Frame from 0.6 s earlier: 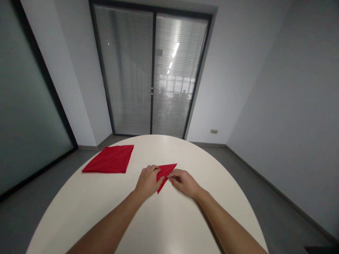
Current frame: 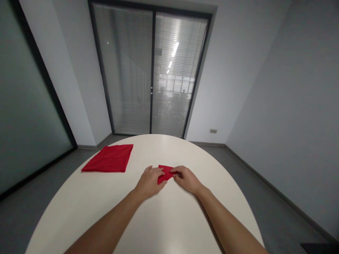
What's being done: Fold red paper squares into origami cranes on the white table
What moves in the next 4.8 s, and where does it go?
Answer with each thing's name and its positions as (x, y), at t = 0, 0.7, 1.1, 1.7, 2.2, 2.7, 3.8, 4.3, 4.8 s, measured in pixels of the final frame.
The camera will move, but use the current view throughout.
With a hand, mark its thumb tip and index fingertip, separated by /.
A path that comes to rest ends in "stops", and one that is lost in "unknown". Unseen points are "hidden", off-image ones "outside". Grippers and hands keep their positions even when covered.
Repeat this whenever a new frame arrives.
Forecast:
left hand: (165, 180)/(166, 175) (165, 180)/(167, 175) (163, 176)/(166, 175) (162, 172)/(164, 173) (160, 172)/(164, 169) (156, 165)/(158, 160) (153, 167)/(159, 165) (163, 181)/(166, 171) (165, 181)/(164, 169)
right hand: (176, 176)/(170, 172) (176, 176)/(170, 173) (174, 175)/(170, 174) (175, 175)/(171, 168) (174, 169)/(172, 163) (173, 175)/(171, 157) (171, 184)/(161, 177) (171, 178)/(165, 171) (178, 178)/(171, 166)

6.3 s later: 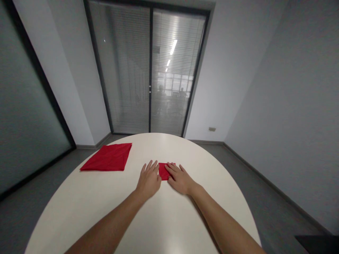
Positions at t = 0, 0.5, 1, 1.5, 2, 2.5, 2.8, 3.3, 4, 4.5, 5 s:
left hand: (158, 174)/(161, 164) (161, 178)/(164, 169) (161, 175)/(162, 167) (163, 177)/(167, 170) (160, 177)/(166, 170) (164, 179)/(169, 175) (162, 178)/(167, 173) (164, 177)/(166, 174) (161, 174)/(164, 176) (162, 176)/(169, 173) (164, 177)/(168, 177)
right hand: (169, 178)/(166, 166) (173, 176)/(170, 165) (167, 178)/(165, 167) (168, 178)/(169, 165) (170, 179)/(168, 166) (170, 181)/(169, 166) (173, 181)/(168, 174) (174, 173)/(172, 176) (173, 170)/(175, 175) (172, 169)/(174, 172) (169, 175)/(166, 174)

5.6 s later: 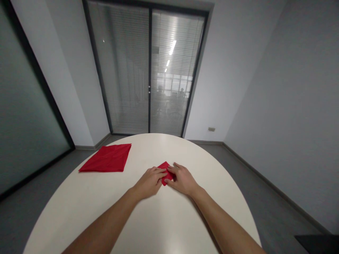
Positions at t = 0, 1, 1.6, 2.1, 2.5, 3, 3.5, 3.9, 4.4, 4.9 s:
left hand: (162, 179)/(170, 175) (162, 184)/(167, 174) (162, 180)/(164, 175) (159, 173)/(164, 167) (159, 175)/(166, 170) (156, 175)/(165, 173) (160, 174)/(162, 174) (158, 173)/(160, 169) (161, 175)/(164, 170) (165, 184)/(166, 172)
right hand: (167, 181)/(165, 172) (168, 184)/(165, 178) (168, 176)/(167, 179) (171, 173)/(168, 172) (172, 174)/(168, 174) (171, 177)/(164, 176) (171, 182)/(164, 180) (170, 184)/(163, 185) (167, 180)/(161, 177) (168, 180)/(163, 176)

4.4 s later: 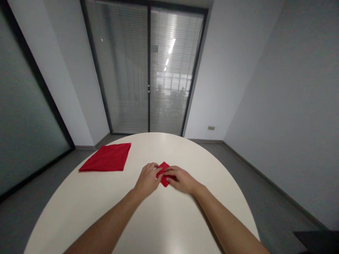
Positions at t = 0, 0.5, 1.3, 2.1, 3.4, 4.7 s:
left hand: (161, 174)/(164, 169) (165, 182)/(166, 171) (164, 182)/(167, 168) (164, 182)/(167, 168) (163, 183)/(172, 177) (164, 179)/(165, 164)
right hand: (167, 179)/(161, 176) (168, 179)/(163, 175) (165, 185)/(164, 167) (166, 185)/(165, 168) (173, 168)/(169, 166) (169, 172)/(170, 170)

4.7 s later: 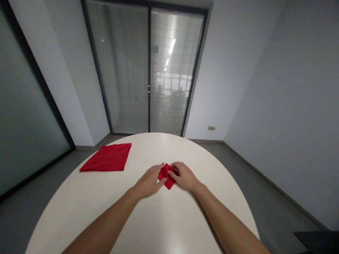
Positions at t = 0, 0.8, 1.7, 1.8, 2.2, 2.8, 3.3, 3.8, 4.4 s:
left hand: (165, 179)/(166, 164) (163, 173)/(164, 172) (160, 170)/(162, 171) (160, 170)/(162, 170) (162, 169)/(163, 168) (162, 171)/(164, 169) (163, 173)/(167, 173) (166, 172)/(165, 166) (166, 172)/(166, 169)
right hand: (169, 172)/(170, 170) (178, 176)/(174, 174) (175, 170)/(176, 172) (175, 169)/(176, 172) (174, 168)/(174, 169) (174, 165)/(173, 162) (176, 174)/(172, 161) (177, 171)/(174, 169) (176, 167)/(175, 168)

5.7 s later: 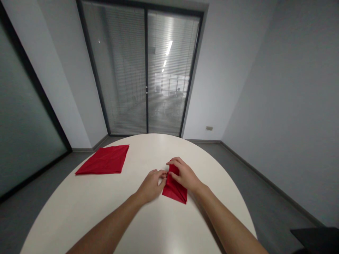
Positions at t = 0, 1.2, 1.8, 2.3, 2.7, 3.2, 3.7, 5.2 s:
folded red origami paper: (174, 185) (171, 183) (167, 183) (168, 181) (169, 178) (169, 178) (169, 179) (168, 173)
left hand: (166, 178)/(170, 175) (162, 175)/(164, 176) (159, 177)/(163, 175) (164, 178)/(168, 174) (165, 180)/(169, 174) (164, 184)/(172, 181) (162, 186)/(172, 184) (168, 191)/(170, 176)
right hand: (173, 173)/(166, 165) (177, 163)/(172, 162) (171, 182)/(168, 171) (172, 177)/(170, 168) (172, 173)/(172, 164) (179, 165)/(175, 166) (183, 169)/(179, 170) (168, 176)/(165, 166)

